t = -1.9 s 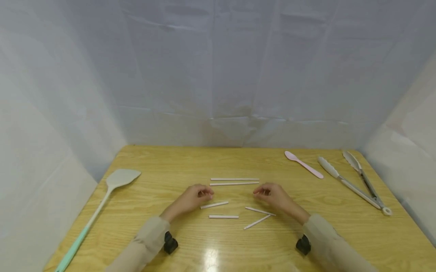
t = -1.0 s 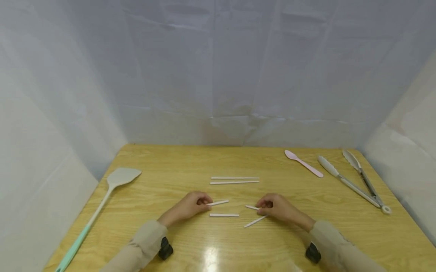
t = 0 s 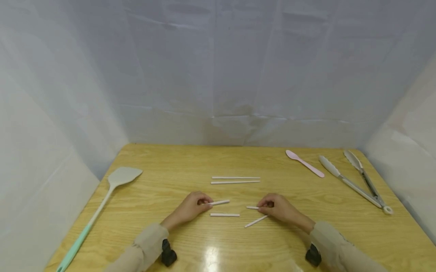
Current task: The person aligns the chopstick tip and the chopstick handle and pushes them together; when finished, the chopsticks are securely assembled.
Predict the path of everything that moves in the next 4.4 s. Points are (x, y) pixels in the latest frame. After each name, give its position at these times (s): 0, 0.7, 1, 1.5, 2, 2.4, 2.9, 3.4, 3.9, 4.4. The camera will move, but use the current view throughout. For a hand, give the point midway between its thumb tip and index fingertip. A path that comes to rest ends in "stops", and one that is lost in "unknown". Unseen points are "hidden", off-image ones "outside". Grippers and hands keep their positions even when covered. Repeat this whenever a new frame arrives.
pale pink chopstick handle: (216, 203) (217, 190) (219, 189) (222, 187) (222, 189) stops
pale pink chopstick tip: (260, 209) (257, 191) (254, 187) (249, 187) (250, 188) stops
left hand: (208, 202) (208, 191) (211, 188) (214, 186) stops
right hand: (252, 206) (249, 190) (246, 185) (243, 186) (243, 187) stops

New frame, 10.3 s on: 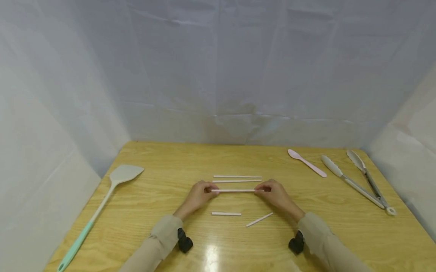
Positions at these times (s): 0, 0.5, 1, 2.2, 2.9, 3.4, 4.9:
left hand: (214, 189) (213, 189) (213, 189) (212, 189) (214, 194) (219, 201) (221, 209)
right hand: (249, 189) (248, 190) (248, 191) (248, 190) (249, 194) (248, 210) (249, 216)

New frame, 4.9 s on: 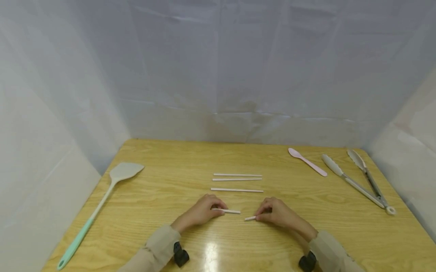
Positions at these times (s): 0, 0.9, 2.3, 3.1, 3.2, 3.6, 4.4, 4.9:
pale pink chopstick handle: (226, 211) (227, 199) (227, 198) (228, 195) (228, 195) (228, 195) (227, 193) (226, 190)
pale pink chopstick tip: (258, 217) (254, 198) (255, 197) (256, 194) (256, 194) (255, 196) (255, 194) (254, 191)
left hand: (220, 208) (222, 197) (221, 195) (222, 194) (222, 194) (223, 194) (222, 192) (221, 190)
right hand: (249, 215) (245, 197) (246, 196) (248, 193) stops

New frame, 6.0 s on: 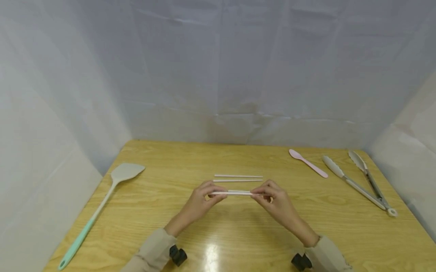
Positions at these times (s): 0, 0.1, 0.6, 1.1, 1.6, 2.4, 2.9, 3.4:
left hand: (220, 193) (219, 192) (213, 190) (211, 193) stops

